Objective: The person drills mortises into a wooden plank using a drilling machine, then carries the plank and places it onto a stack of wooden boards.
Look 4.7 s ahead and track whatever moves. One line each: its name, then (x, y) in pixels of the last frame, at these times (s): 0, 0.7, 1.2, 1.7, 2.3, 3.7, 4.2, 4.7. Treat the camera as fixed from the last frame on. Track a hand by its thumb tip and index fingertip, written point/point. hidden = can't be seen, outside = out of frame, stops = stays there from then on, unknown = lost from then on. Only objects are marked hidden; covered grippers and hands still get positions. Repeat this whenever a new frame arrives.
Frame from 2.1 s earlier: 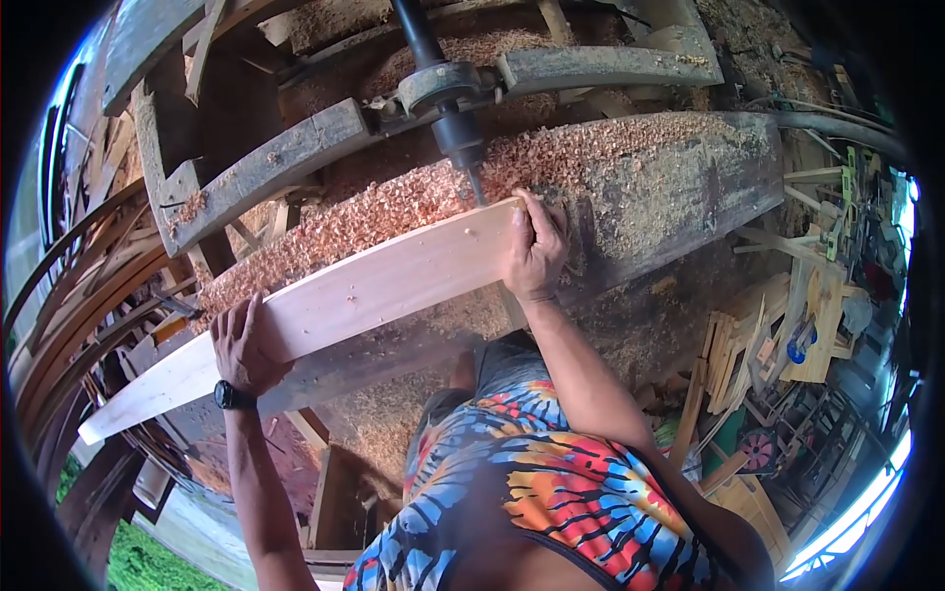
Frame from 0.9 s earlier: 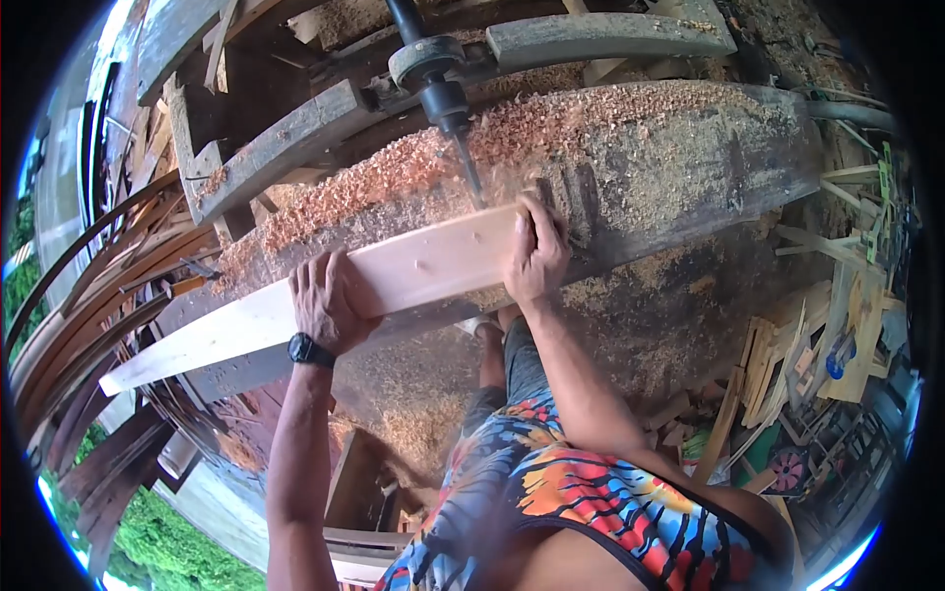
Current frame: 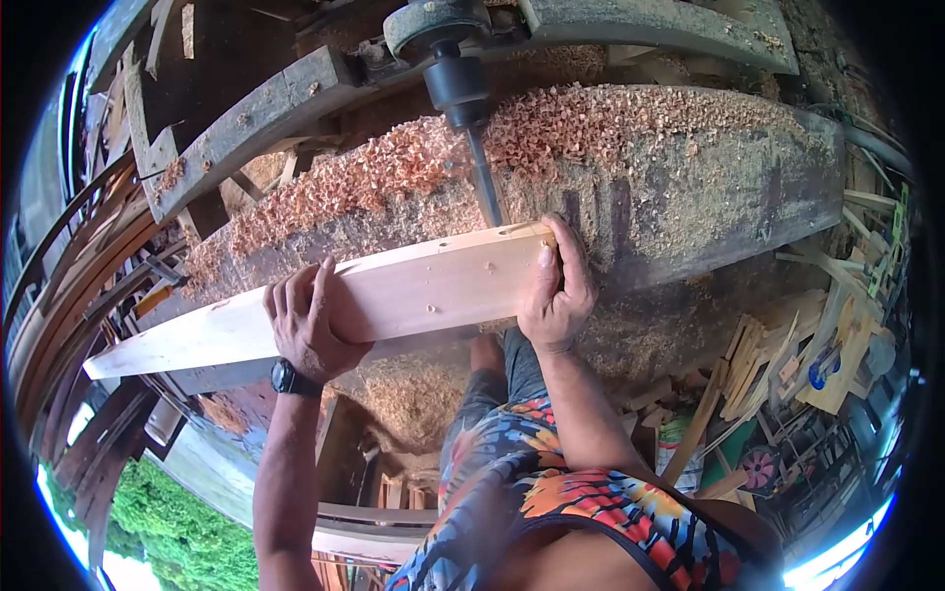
long pale wooden plank: (354, 298) (354, 294) (351, 291) (342, 282) (337, 263) (359, 296) stops
left hand: (363, 328)/(331, 257) (361, 324)/(331, 251) (360, 323)/(332, 247) (355, 316)/(326, 237) (348, 306)/(319, 221) (365, 326)/(337, 253) unknown
right hand: (552, 248)/(553, 216) (550, 241)/(555, 212) (554, 236)/(557, 206) (551, 222)/(556, 191) (546, 196)/(553, 167) (554, 240)/(559, 214) (560, 238)/(564, 211) (563, 235)/(566, 208)

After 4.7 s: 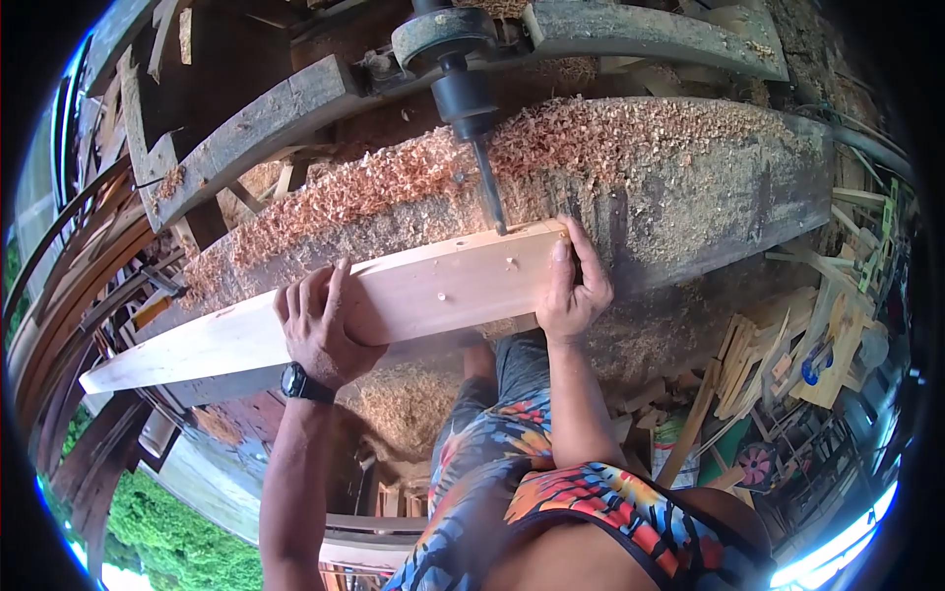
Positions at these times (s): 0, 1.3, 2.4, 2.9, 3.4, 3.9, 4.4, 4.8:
long pale wooden plank: (366, 301) (346, 265) (374, 315) (377, 304) (377, 301) (378, 296) (371, 288) (366, 271)
left hand: (371, 327)/(347, 256) (359, 309)/(330, 222) (380, 336)/(354, 267) (381, 332)/(355, 261) (380, 329)/(356, 258) (377, 328)/(354, 255) (374, 325)/(349, 245) (368, 316)/(344, 232)
right hand: (565, 244)/(568, 217) (554, 197)/(558, 168) (565, 255)/(570, 229) (569, 250)/(572, 224) (571, 246)/(575, 218) (572, 241)/(576, 214) (572, 231)/(575, 202) (568, 209)/(571, 182)

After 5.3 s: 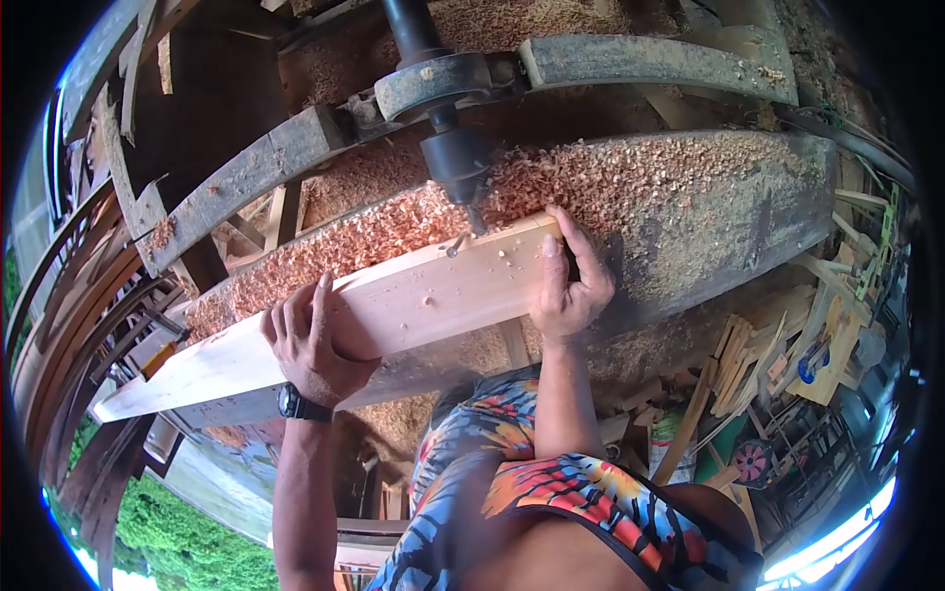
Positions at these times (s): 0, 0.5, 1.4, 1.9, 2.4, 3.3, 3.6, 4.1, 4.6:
long pale wooden plank: (356, 313) (366, 327) (382, 356) (379, 352) (378, 346) (362, 318) (358, 316) (378, 342) (388, 355)
left hand: (357, 345)/(327, 273) (365, 344)/(331, 281) (386, 370)/(362, 314) (385, 366)/(359, 309) (381, 365)/(356, 304) (365, 346)/(338, 274) (369, 342)/(333, 268) (379, 357)/(352, 295) (389, 369)/(367, 311)
right hand: (550, 240)/(557, 211) (552, 245)/(555, 218) (571, 301)/(572, 273) (567, 294)/(574, 266) (570, 285)/(574, 255) (558, 243)/(565, 214) (553, 237)/(560, 205) (562, 274)/(568, 245) (571, 298)/(575, 269)

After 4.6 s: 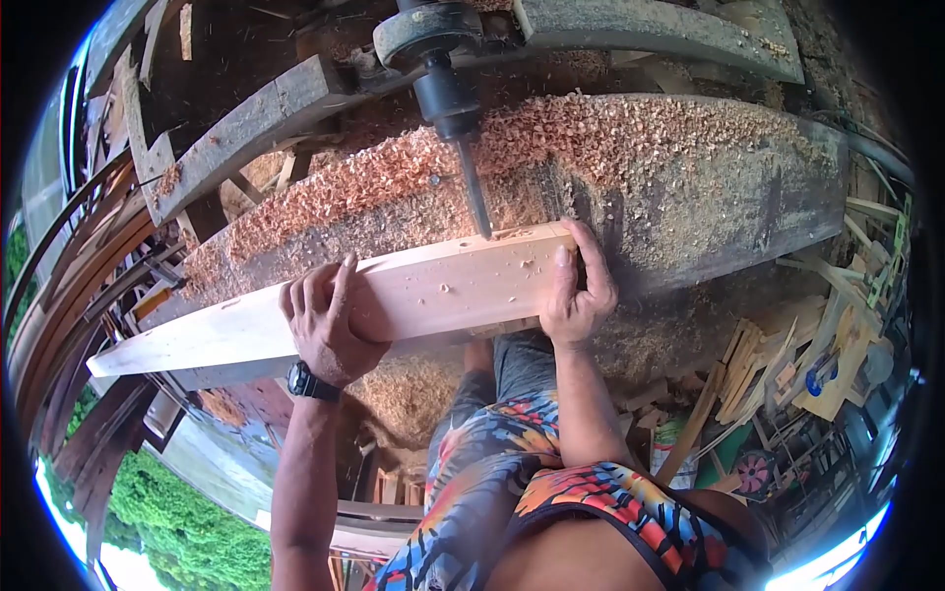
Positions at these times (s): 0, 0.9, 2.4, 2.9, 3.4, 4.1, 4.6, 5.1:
long pale wooden plank: (371, 298) (367, 297) (346, 251) (361, 256) (382, 305) (382, 297) (380, 295) (380, 288)
left hand: (375, 323)/(354, 253) (380, 320)/(358, 253) (362, 284)/(337, 206) (366, 287)/(337, 204) (385, 326)/(370, 259) (387, 320)/(371, 249) stops
right hand: (566, 249)/(572, 220) (576, 245)/(577, 216) (562, 184)/(585, 150) (542, 208)/(566, 151) (573, 256)/(581, 227) (577, 244)/(583, 217) (576, 242)/(583, 215) (579, 236)/(586, 209)

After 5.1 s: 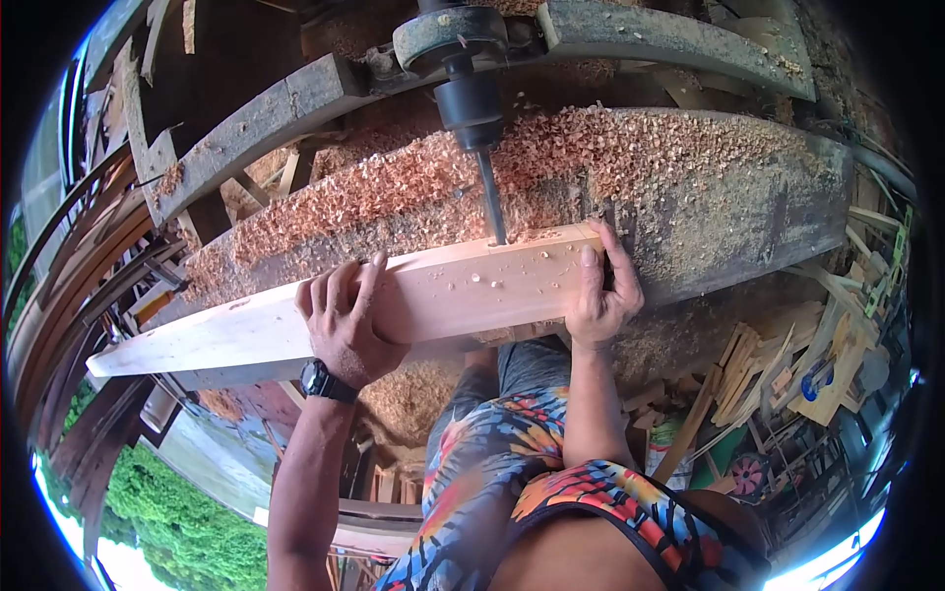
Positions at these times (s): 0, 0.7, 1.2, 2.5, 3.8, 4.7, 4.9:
long pale wooden plank: (394, 298) (391, 288) (387, 279) (399, 297) (401, 300) (392, 264) (396, 281)
left hand: (396, 324)/(383, 254) (390, 312)/(378, 240) (388, 303)/(374, 227) (400, 318)/(383, 246) (398, 323)/(393, 250) (395, 292)/(383, 209) (390, 311)/(382, 233)
right hand: (593, 250)/(601, 223) (594, 233)/(601, 206) (597, 215)/(599, 189) (585, 245)/(597, 213) (596, 246)/(603, 221) (584, 190)/(597, 167) (587, 219)/(601, 192)

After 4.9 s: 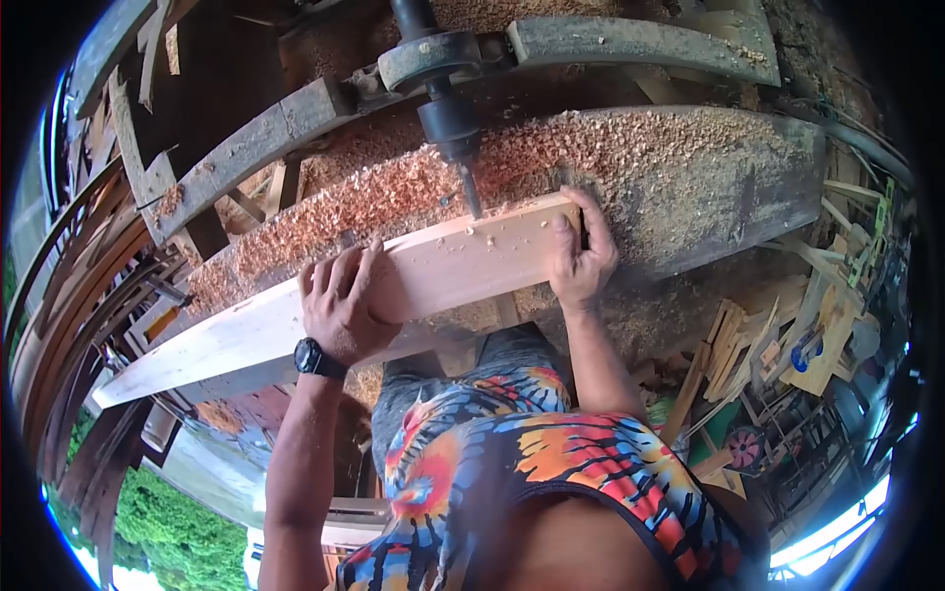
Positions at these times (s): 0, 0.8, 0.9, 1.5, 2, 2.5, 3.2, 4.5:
long pale wooden plank: (393, 281) (384, 272) (378, 265) (391, 302) (372, 269) (372, 268) (373, 274) (384, 306)
left hand: (387, 309)/(377, 239) (379, 303)/(365, 231) (377, 295)/(358, 221) (380, 327)/(373, 267) (367, 300)/(355, 231) (365, 297)/(352, 229) (370, 300)/(348, 235) (374, 330)/(368, 271)
right hand: (559, 214)/(570, 189) (553, 197)/(563, 176) (552, 186)/(560, 164) (555, 243)/(570, 220) (542, 185)/(554, 163) (542, 188)/(553, 168) (539, 191)/(550, 170) (549, 247)/(560, 226)

